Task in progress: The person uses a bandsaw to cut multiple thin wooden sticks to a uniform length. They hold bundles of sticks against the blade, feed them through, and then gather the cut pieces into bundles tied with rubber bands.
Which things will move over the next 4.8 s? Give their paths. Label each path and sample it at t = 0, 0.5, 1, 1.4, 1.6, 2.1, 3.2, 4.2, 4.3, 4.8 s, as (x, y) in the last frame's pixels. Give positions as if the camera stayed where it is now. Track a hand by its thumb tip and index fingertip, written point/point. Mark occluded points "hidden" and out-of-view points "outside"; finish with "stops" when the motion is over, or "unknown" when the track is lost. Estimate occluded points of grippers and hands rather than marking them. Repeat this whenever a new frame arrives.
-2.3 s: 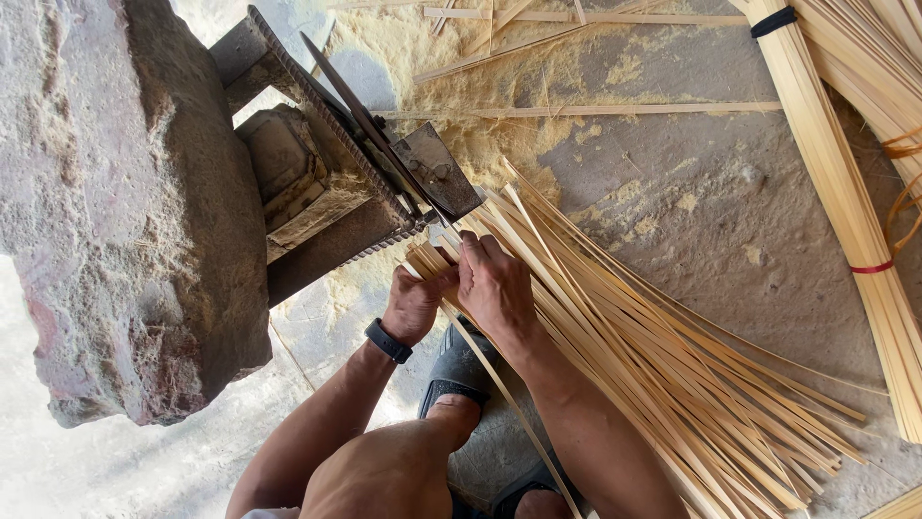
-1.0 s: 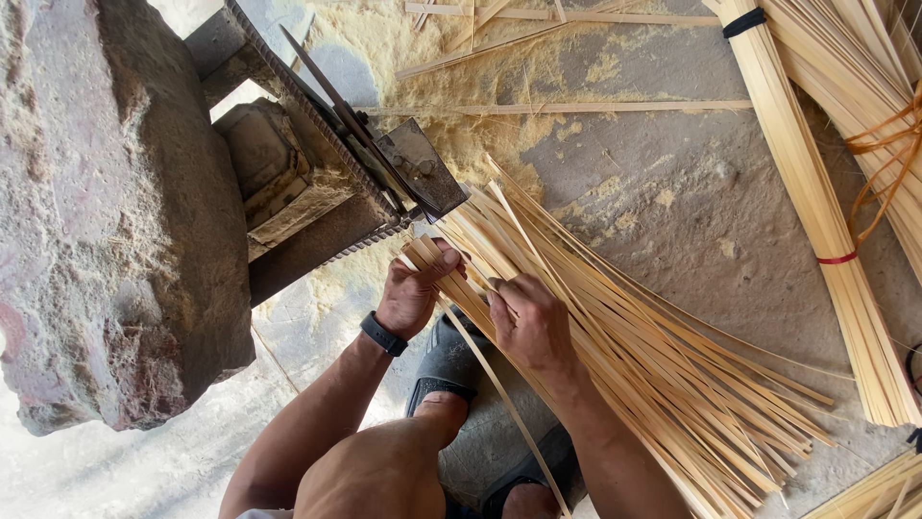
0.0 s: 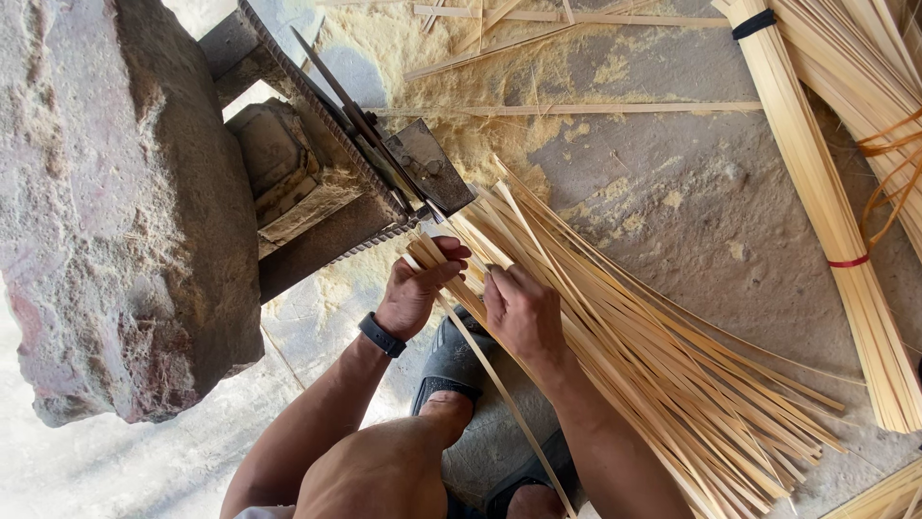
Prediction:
small handful of thin bamboo strips: (464, 296) (474, 309) (436, 276) (469, 301) (470, 299) (431, 275) (439, 275) (453, 294) (465, 303) (442, 292)
left hand: (453, 268)/(454, 246) (450, 264)/(450, 253) (453, 270)/(458, 257) (449, 273)/(461, 261) (461, 263)/(465, 264) (449, 263)/(454, 260) (451, 264)/(461, 266) (447, 261)/(441, 252) (450, 262)/(450, 254) (443, 258)/(439, 245)
right hand: (487, 277)/(490, 267) (497, 265)/(498, 252) (465, 250)/(466, 244) (507, 293)/(515, 269) (498, 290)/(496, 278) (446, 240)/(450, 230) (456, 251)/(459, 235) (480, 269)/(476, 266) (504, 285)/(514, 266) (460, 255)/(466, 241)

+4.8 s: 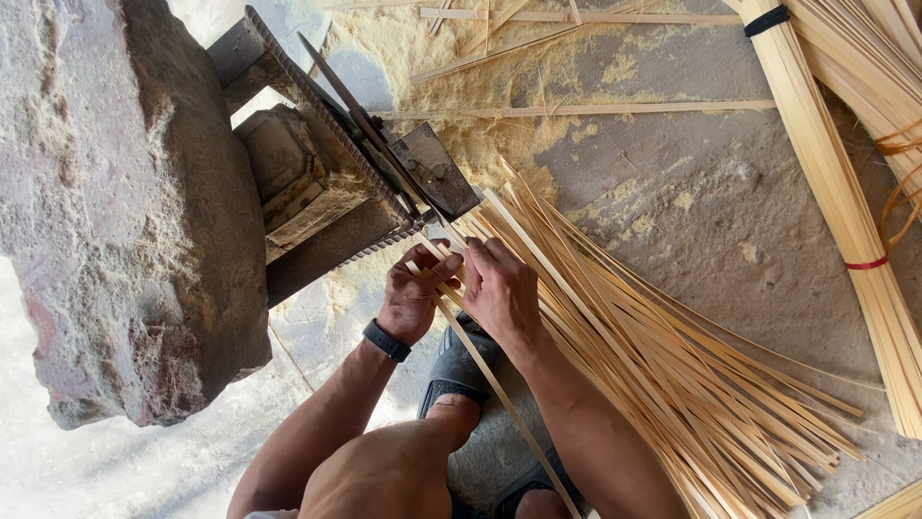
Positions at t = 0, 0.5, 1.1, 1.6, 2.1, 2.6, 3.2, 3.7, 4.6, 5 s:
small handful of thin bamboo strips: (449, 296) (473, 311) (457, 319) (468, 318) (466, 328) (482, 334) (492, 364) (485, 352) hidden hidden
left hand: (450, 262)/(446, 249) (456, 257)/(457, 251) (456, 262)/(460, 258) (452, 265)/(449, 239) (460, 280)/(465, 269) (458, 288)/(465, 262) (459, 259)/(463, 252) (460, 290)/(468, 275) (460, 249)/(474, 237) (475, 268)/(485, 266)
right hand: (468, 258)/(473, 244) (512, 310)/(516, 289) (456, 251)/(462, 237) (492, 277)/(495, 264) (504, 273)/(506, 261) (479, 264)/(483, 254) (496, 316)/(502, 291) (454, 249)/(457, 240) (468, 269)/(472, 248) (514, 292)/(513, 276)

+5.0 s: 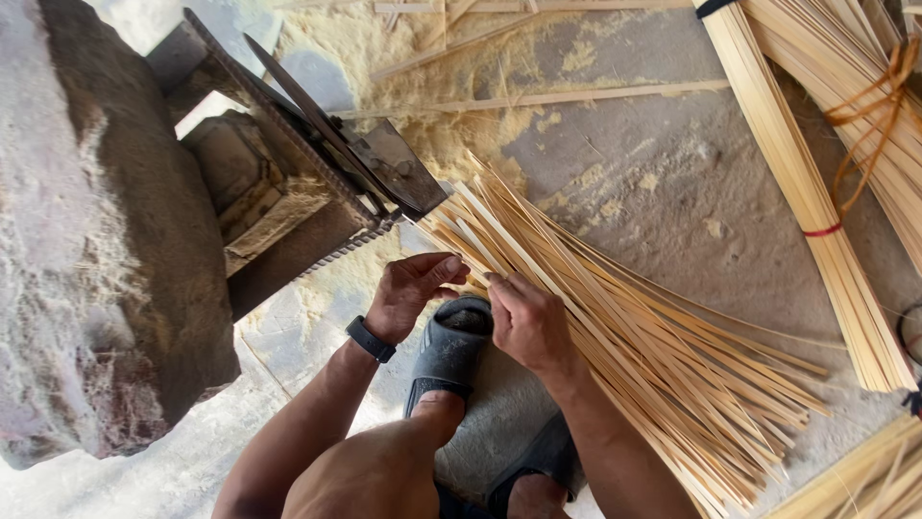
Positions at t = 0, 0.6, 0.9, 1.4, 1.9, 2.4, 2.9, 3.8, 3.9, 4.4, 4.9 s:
large bunch of thin bamboo strips: (619, 339) (603, 322) (607, 334) (608, 359) (635, 375) (858, 364) outside (583, 396) (560, 401) (515, 385) (495, 379)
left hand: (450, 263)/(460, 260) (599, 349)/(653, 259) (563, 374)/(640, 276) (552, 352)/(596, 310) (568, 331)/(597, 319) (650, 284)/(733, 248) (827, 340)/(918, 196) (523, 268)/(558, 210) (511, 263)/(536, 217) (489, 269)/(499, 254) (470, 272)/(479, 264)
right hand: (491, 285)/(488, 268) (580, 352)/(567, 358) (647, 409)/(624, 424) (659, 373)/(637, 369) (686, 370)/(646, 356) (895, 327)/(916, 291) outside (574, 431)/(579, 404) (551, 445)/(559, 381) (507, 303)/(513, 284) (496, 310)/(500, 306)

